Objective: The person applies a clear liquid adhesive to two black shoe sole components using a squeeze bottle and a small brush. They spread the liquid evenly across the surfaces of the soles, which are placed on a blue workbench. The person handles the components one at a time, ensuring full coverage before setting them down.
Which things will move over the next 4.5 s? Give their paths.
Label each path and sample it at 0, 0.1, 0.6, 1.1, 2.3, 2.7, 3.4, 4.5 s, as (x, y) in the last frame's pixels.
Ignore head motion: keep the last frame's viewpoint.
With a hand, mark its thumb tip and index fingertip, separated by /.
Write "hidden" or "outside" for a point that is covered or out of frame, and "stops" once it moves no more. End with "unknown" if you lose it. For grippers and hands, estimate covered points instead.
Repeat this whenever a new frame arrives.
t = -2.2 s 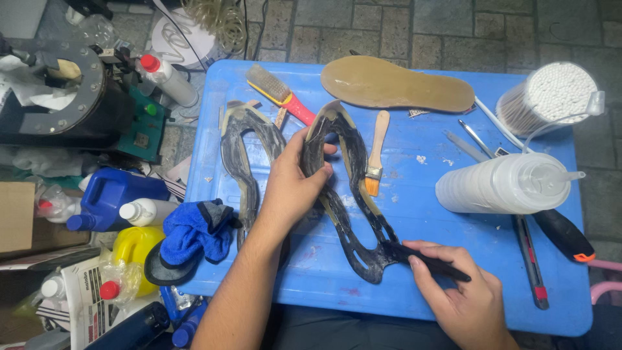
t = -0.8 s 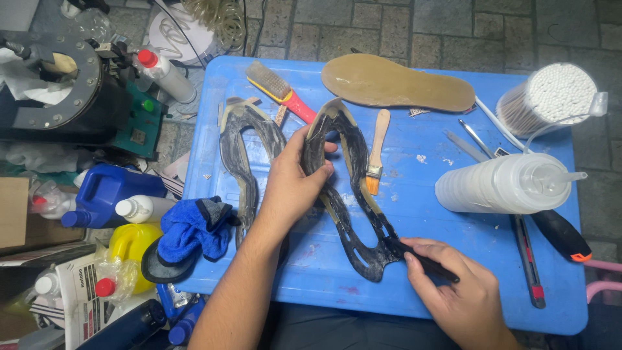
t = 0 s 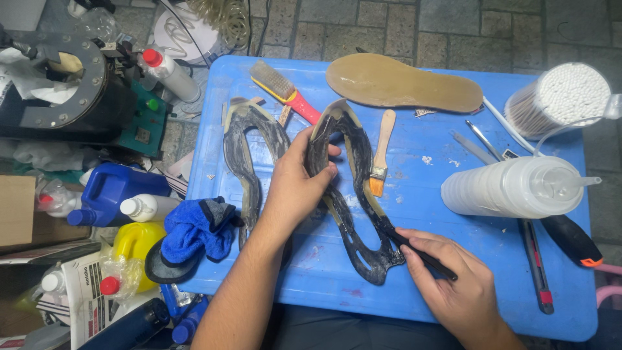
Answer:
black cut-out shoe sole: (355, 190) (356, 190) (354, 192) (353, 191) (351, 193) (350, 192) (350, 193) (329, 240)
small black brush: (422, 254) (423, 257) (427, 289) (427, 292) (403, 274) (432, 284) (476, 286) (497, 250)
left hand: (333, 168)/(326, 128) (332, 167)/(327, 128) (331, 168)/(325, 129) (331, 167)/(324, 129) (329, 169)/(321, 131) (328, 170)/(321, 130) (328, 169)/(321, 133) (306, 282)/(251, 231)
right hand: (406, 252)/(412, 242) (408, 258)/(411, 245) (413, 290)/(419, 280) (419, 294)/(418, 286) (420, 300)/(408, 287) (433, 294)/(420, 278) (462, 287)/(473, 269) (520, 252)/(512, 251)

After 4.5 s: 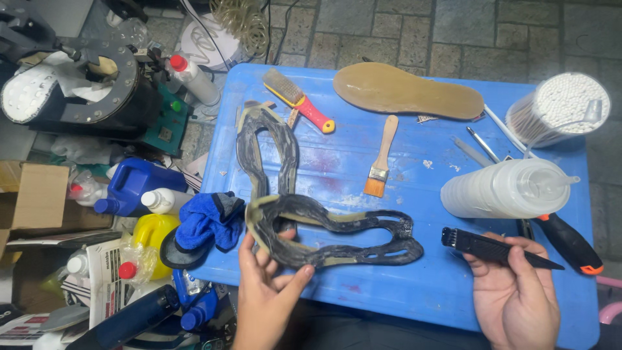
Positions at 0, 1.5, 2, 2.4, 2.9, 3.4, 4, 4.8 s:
black cut-out shoe sole: (330, 233) (351, 220) (356, 232) (354, 241) stops
small black brush: (498, 250) (475, 278) (463, 255) (496, 258) (487, 223) (497, 199) (513, 211) (492, 245)
translucent squeeze bottle: (506, 190) (506, 190) (505, 193) (511, 204) (481, 170) (468, 164) (484, 173) (487, 191)
left hand: (306, 272)/(258, 222) (356, 254)/(338, 179) (370, 259)/(337, 188) (339, 251)/(327, 200) (328, 253)/(321, 235) (329, 252)/(319, 235) stops
right hand: (521, 252)/(513, 252) (560, 218)/(473, 225) (507, 198)/(459, 185) (567, 210)/(520, 189) (484, 175)/(499, 157) (459, 172)/(503, 151) (474, 185)/(523, 165) (533, 186)/(501, 183)

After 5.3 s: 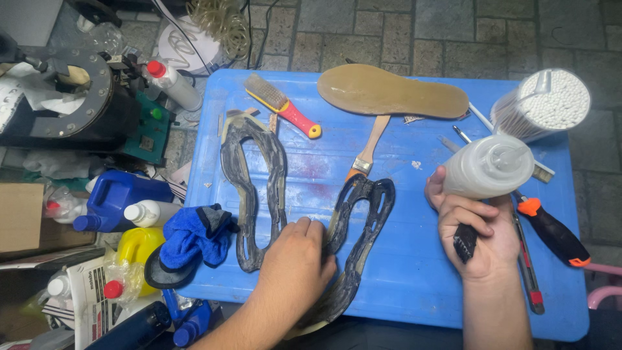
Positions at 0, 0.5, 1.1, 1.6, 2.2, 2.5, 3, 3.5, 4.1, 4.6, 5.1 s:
black cut-out shoe sole: (347, 249) (356, 249) (330, 255) stops
small black brush: (466, 239) (451, 264) (417, 185) (414, 182) (417, 187) (416, 190) (418, 196) (421, 198) (418, 209) (412, 233) (413, 239)
translucent squeeze bottle: (488, 168) (505, 167) stops
left hand: (329, 259)/(315, 239) (348, 237)/(328, 188) (343, 235)/(325, 173) (344, 215)/(332, 168) (344, 204)/(335, 173) (346, 203)/(336, 176) stops
right hand: (497, 168)/(447, 172) (472, 229)/(449, 217) (398, 188)/(403, 175) (397, 181)/(404, 173) (400, 184)/(405, 177) (402, 187)/(408, 183) (400, 194)/(404, 191) (405, 195)/(410, 194) (404, 206)/(409, 198) (396, 230)/(401, 225) (399, 228)/(402, 230)

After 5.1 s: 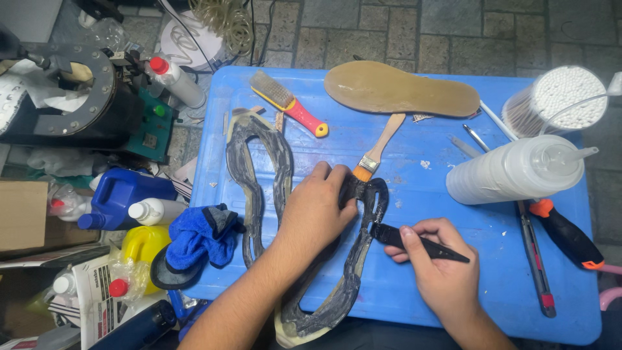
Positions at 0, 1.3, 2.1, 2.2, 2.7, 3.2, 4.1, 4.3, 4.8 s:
small black brush: (419, 244) (497, 271) (480, 238) (486, 237) (469, 223) (488, 205) (467, 237) (468, 236) (462, 241)
translucent squeeze bottle: (516, 171) (516, 171) (477, 188) (485, 185) (464, 173) (458, 173) (453, 194) (454, 194) (449, 191)
left hand: (353, 205)/(342, 178) (343, 194)/(336, 169) (325, 170)/(326, 161) (324, 171)/(325, 161) (325, 173)/(325, 168) stops
right hand: (405, 232)/(407, 234) (547, 232)/(515, 232) (517, 199)/(488, 186) (520, 193)/(489, 181) (461, 180)/(486, 156) (449, 182)/(488, 158) (457, 199)/(464, 183) (467, 192)/(460, 185) (489, 181)/(459, 183)

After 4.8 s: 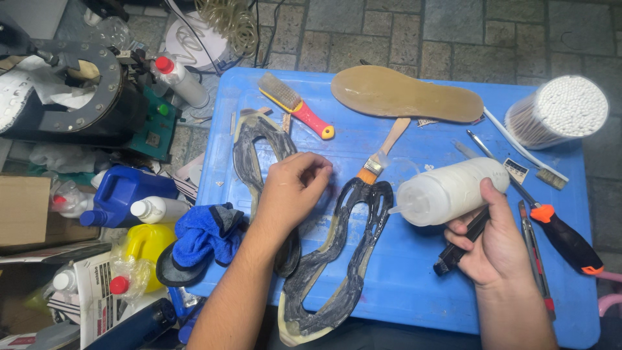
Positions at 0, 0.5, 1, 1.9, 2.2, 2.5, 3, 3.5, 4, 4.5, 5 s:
small black brush: (464, 241) (473, 251) (481, 247) (417, 219) (413, 221) (417, 209) (414, 212) (419, 204) (419, 211) (424, 219) (422, 218)
translucent squeeze bottle: (452, 192) (487, 178) (502, 172) stops
left hand: (328, 170)/(326, 166) (344, 196)/(345, 173) (352, 211)/(350, 175) stops
right hand: (491, 182)/(461, 184) (510, 173)/(434, 186) (515, 181)/(438, 191) (402, 217)/(401, 200) (396, 225)/(396, 208) (402, 212)/(400, 195) (400, 215)/(400, 199) (405, 208)/(405, 193) (407, 214)/(406, 200) (413, 221)/(409, 208) (420, 215)/(408, 205)

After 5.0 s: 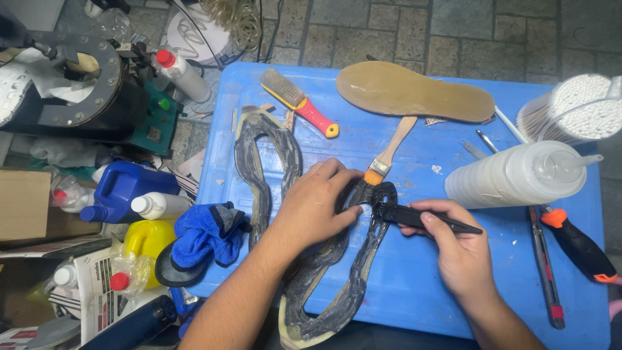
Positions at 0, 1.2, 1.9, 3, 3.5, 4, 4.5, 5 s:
small black brush: (428, 219) (417, 254) (419, 236) (422, 241) (392, 230) (422, 237) (416, 257) (399, 276)
left hand: (358, 212)/(357, 176) (356, 214)/(356, 177) (363, 194)/(361, 181) (361, 187)/(361, 184) (360, 189)/(361, 185) (357, 185)/(359, 181) stops
right hand: (426, 215)/(413, 205) (412, 252)/(404, 246) (404, 236)/(408, 227) (411, 238)/(411, 236) (369, 232)/(377, 227) (418, 231)/(411, 235) (414, 255)/(413, 253) (396, 275)/(394, 275)

